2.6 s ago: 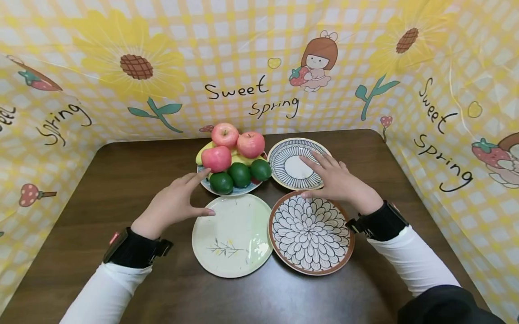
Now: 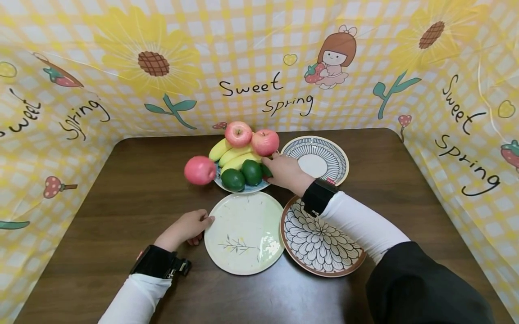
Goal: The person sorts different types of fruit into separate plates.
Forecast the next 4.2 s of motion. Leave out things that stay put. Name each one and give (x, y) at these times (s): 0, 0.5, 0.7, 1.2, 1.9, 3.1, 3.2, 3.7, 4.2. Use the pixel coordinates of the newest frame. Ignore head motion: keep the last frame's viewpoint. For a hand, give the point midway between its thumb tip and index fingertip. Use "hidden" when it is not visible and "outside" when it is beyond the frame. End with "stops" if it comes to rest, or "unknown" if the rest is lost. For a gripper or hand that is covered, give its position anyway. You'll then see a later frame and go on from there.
green lime: (267, 170) (267, 170) (268, 169) (268, 170) (261, 209) (261, 214) (261, 215) (266, 219) (266, 219)
right hand: (257, 171) (257, 170) (258, 171) (258, 172) (252, 209) (252, 215) (251, 216) (245, 194) (240, 172)

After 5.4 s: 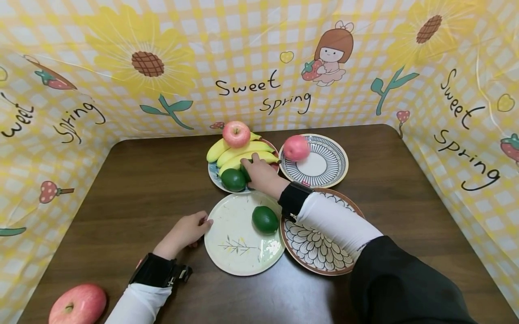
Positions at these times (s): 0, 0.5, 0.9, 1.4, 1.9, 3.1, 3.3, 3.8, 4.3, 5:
green lime: (247, 172) (246, 172) (246, 172) (248, 168) (253, 169) (237, 188) (233, 215) (242, 240) (241, 242) (247, 242)
right hand: (237, 173) (237, 172) (238, 172) (239, 169) (243, 170) (223, 190) (221, 217) (234, 243) (232, 246) (215, 228)

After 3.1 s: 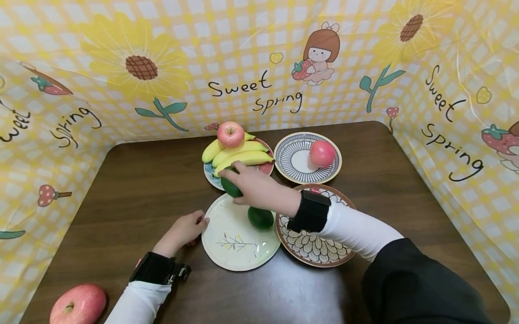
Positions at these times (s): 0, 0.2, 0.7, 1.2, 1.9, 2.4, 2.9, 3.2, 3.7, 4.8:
green lime: (231, 185) (228, 213) (237, 237) (237, 239) (242, 240) stops
green lime: (231, 177) (231, 177) (231, 177) (231, 177) (231, 177) (226, 178) (227, 179) (229, 180) (232, 172) (228, 212)
right hand: (217, 188) (217, 215) (230, 240) (228, 243) (210, 226) (214, 179) (218, 183) (220, 183) (221, 177) (219, 216)

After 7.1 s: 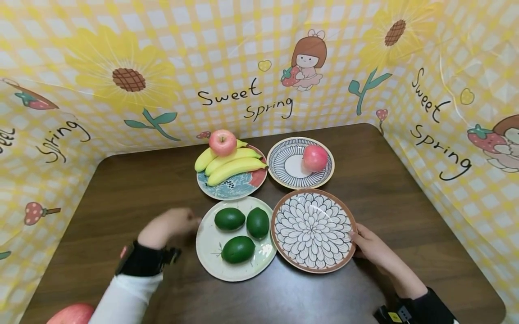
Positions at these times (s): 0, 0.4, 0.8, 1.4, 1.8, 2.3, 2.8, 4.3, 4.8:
red apple: (222, 142) (224, 143) (226, 143) (228, 143) (264, 144) (305, 221) (307, 230) (312, 213) (312, 213)
left hand: (193, 216) (217, 133) (226, 140) (224, 140) (260, 145) (299, 224) (300, 234) (308, 157) (310, 157)

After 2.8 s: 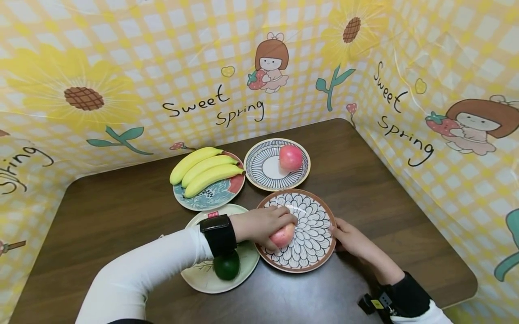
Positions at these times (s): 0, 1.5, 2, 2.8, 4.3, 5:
red apple: (281, 233) (272, 225) stops
red apple: (291, 158) (291, 159) (292, 159) (311, 198) (303, 249) (302, 246)
left hand: (280, 236) (283, 158) (286, 158) (305, 201) (292, 243) unknown

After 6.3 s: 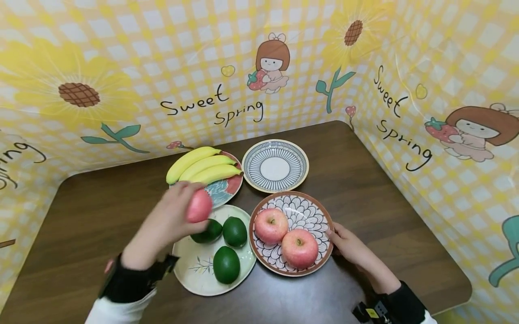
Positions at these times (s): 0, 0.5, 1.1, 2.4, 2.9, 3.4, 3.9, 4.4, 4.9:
red apple: (197, 205) (302, 200) (306, 213) (305, 215) (300, 214) stops
left hand: (197, 203) (298, 204) (302, 214) (295, 211) (211, 150) (207, 174) (207, 178) (211, 177) (204, 175)
right hand: (316, 226) (315, 228) (315, 228) (317, 220) (301, 163) (292, 164) stops

